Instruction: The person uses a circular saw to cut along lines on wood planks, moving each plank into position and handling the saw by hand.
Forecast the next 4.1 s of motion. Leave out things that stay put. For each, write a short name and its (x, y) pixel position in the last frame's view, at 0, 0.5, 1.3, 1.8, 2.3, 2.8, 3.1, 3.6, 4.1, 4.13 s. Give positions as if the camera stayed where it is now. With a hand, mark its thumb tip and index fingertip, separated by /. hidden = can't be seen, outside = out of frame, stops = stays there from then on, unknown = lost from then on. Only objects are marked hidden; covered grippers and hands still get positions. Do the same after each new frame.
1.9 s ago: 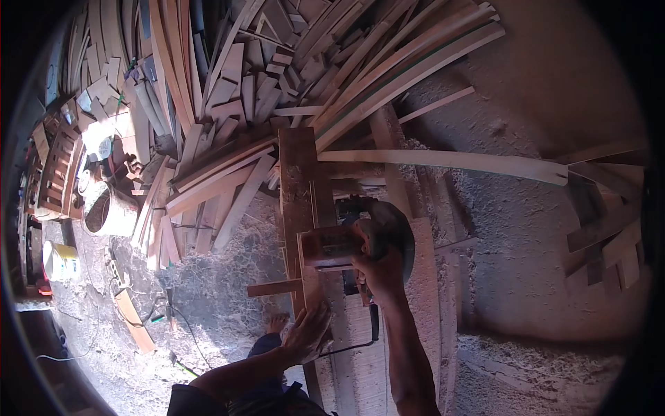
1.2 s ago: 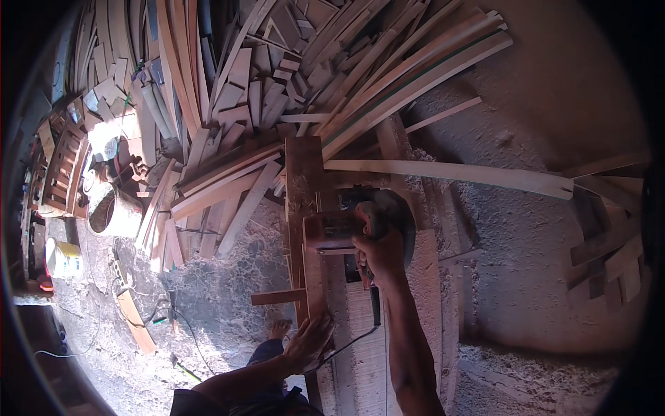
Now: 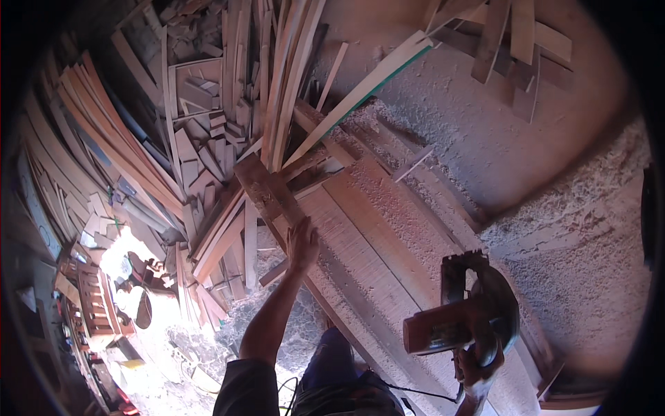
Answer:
red and grey circular saw: (470, 316) (464, 373) (455, 378) (450, 379) (453, 398) outside outside outside outside outside
wide sawdust-covered wooden plank: (400, 291) (400, 291) (415, 292) (416, 290) (439, 324) (439, 324) (439, 324) (495, 389) (502, 399) (504, 404)
left hand: (315, 230)/(308, 216) (312, 185)/(304, 181) (309, 174)/(309, 178) (311, 181)/(311, 181) (367, 299)/(388, 278) (407, 397)/(427, 388) (480, 412)/(485, 407) outside outside outside
right hand: (464, 351)/(478, 337) (452, 404)/(471, 389) (442, 408)/(461, 395) (437, 410)/(454, 397) outside/(446, 410) outside outside outside outside outside

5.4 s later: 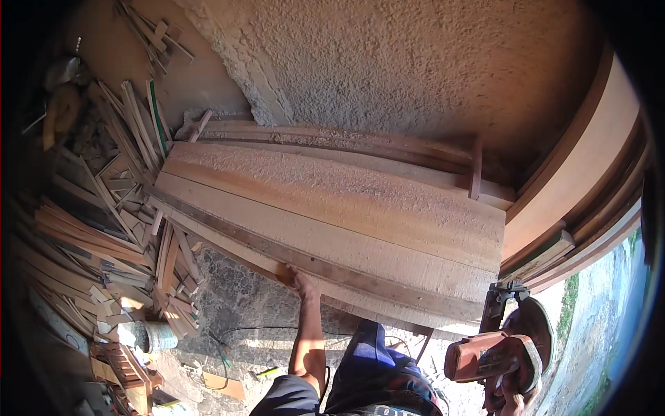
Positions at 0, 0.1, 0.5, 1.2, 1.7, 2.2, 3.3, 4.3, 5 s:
red and grey circular saw: (503, 347) (506, 346) (496, 322) (510, 295) (543, 295) (557, 278) (531, 296) (524, 298) (521, 298)
wide sawdust-covered wooden plank: (317, 224) (335, 223) (325, 223) (331, 214) (370, 234) stops
left hand: (287, 264)/(276, 267) (304, 259)/(292, 265) (301, 261)/(285, 268) (325, 256)/(294, 267) (360, 243)/(339, 233) (378, 265)/(357, 247) (394, 268)/(362, 257) (392, 272)/(361, 258) (388, 272)/(360, 258)
right hand: (497, 367)/(504, 358) (503, 365)/(509, 356) (495, 333)/(500, 322) (512, 318)/(514, 303) (553, 326)/(559, 303) (569, 300)/(569, 285) (545, 317)/(540, 300) (542, 321)/(535, 307) (540, 320)/(535, 307)

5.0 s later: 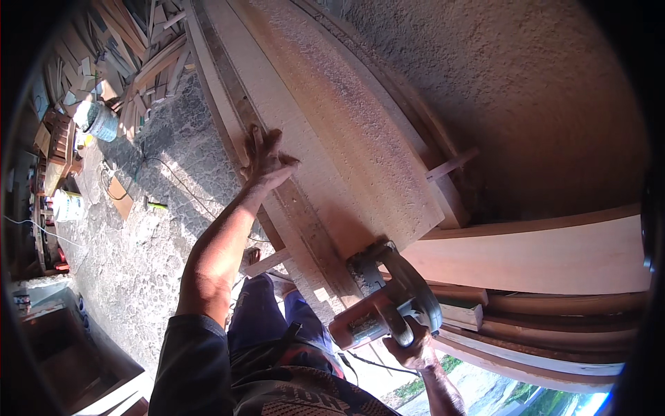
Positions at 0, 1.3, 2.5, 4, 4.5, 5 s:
red and grey circular saw: (387, 300) (371, 274) (349, 235) (318, 178) (308, 163) (303, 147)
left hand: (292, 163)/(280, 131) (297, 170)/(279, 133) (255, 159)/(255, 156) (258, 157)/(255, 158) (261, 160)/(257, 160) (249, 193)/(249, 193)
right hand: (387, 341)/(393, 324) (372, 317)/(376, 294) (346, 273)/(353, 253) (311, 206)/(320, 187) (301, 183)/(311, 168) (296, 163)/(302, 152)

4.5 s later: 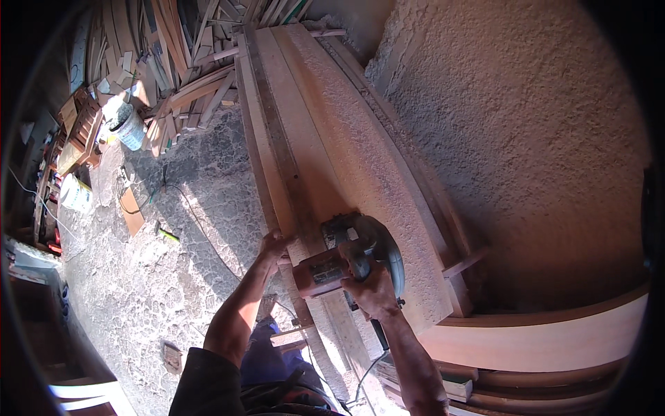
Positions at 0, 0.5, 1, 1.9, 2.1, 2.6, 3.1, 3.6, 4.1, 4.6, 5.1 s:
red and grey circular saw: (351, 260) (349, 246) (348, 248) (344, 249) (343, 245) (343, 229) (333, 214) (332, 200) (320, 176) (309, 152) (310, 144)
left hand: (296, 236)/(290, 233) (282, 267)/(280, 265) (336, 391)/(336, 388) (270, 196)/(267, 185) (272, 195)/(261, 179) (278, 198)/(268, 181) (274, 196)/(264, 179) (272, 179)/(261, 165) (266, 180)/(262, 168) (266, 193)/(263, 175) (267, 180)/(269, 170)
right hand: (344, 279)/(351, 264) (342, 261)/(346, 248) (339, 259)/(344, 246) (338, 269)/(347, 255) (337, 269)/(346, 253) (333, 249)/(343, 233) (326, 232)/(335, 216) (321, 218)/(331, 207) (311, 191)/(320, 185) (301, 163)/(310, 157) (300, 153)/(308, 147)

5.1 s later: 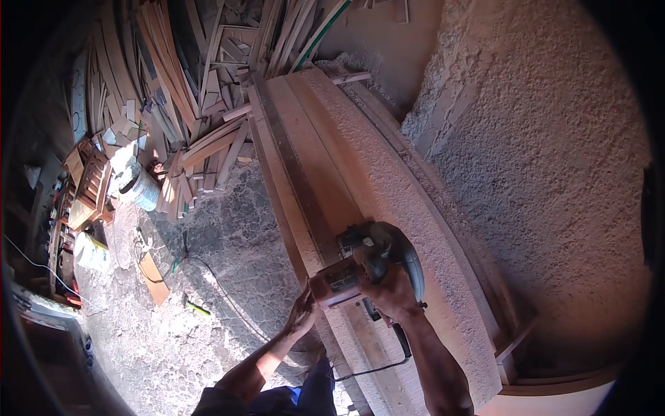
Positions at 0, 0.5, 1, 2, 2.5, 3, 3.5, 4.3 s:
red and grey circular saw: (370, 266) (364, 263) (351, 235) (331, 198) (321, 179) (313, 163) (307, 150) (302, 140)
left hand: (315, 291)/(313, 275) (290, 232)/(282, 222) (293, 238)/(286, 225) (297, 246)/(295, 233) (297, 245)/(287, 229) (300, 259)/(289, 237) (293, 257)/(289, 230) (265, 158)/(260, 151)
right hand: (361, 283)/(365, 265) (355, 286)/(364, 266) (344, 258)/(353, 245) (326, 214)/(333, 203) (314, 192)/(324, 183) (306, 171)/(316, 163) (299, 155)/(310, 152) (295, 147)/(305, 144)

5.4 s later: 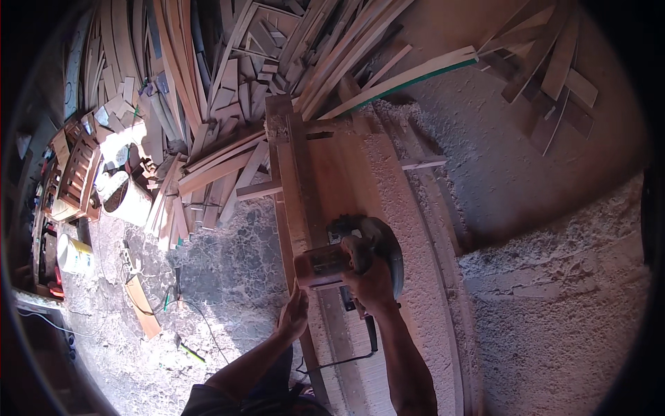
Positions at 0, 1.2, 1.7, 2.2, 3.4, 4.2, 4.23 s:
red and grey circular saw: (351, 256) (341, 210) (335, 194) (332, 178) (325, 150) (320, 132) (320, 131)
left hand: (306, 297)/(299, 281) (309, 306)/(297, 284) (308, 307)/(297, 285) (306, 308)/(298, 283) (312, 312)/(298, 282) (319, 310)/(329, 284) (319, 312)/(328, 285)
right hand: (344, 274)/(352, 259) (335, 221)/(338, 209) (331, 203)/(333, 193) (326, 187)/(328, 176) (319, 156)/(322, 150) (313, 136)/(320, 132) (312, 134)/(318, 130)

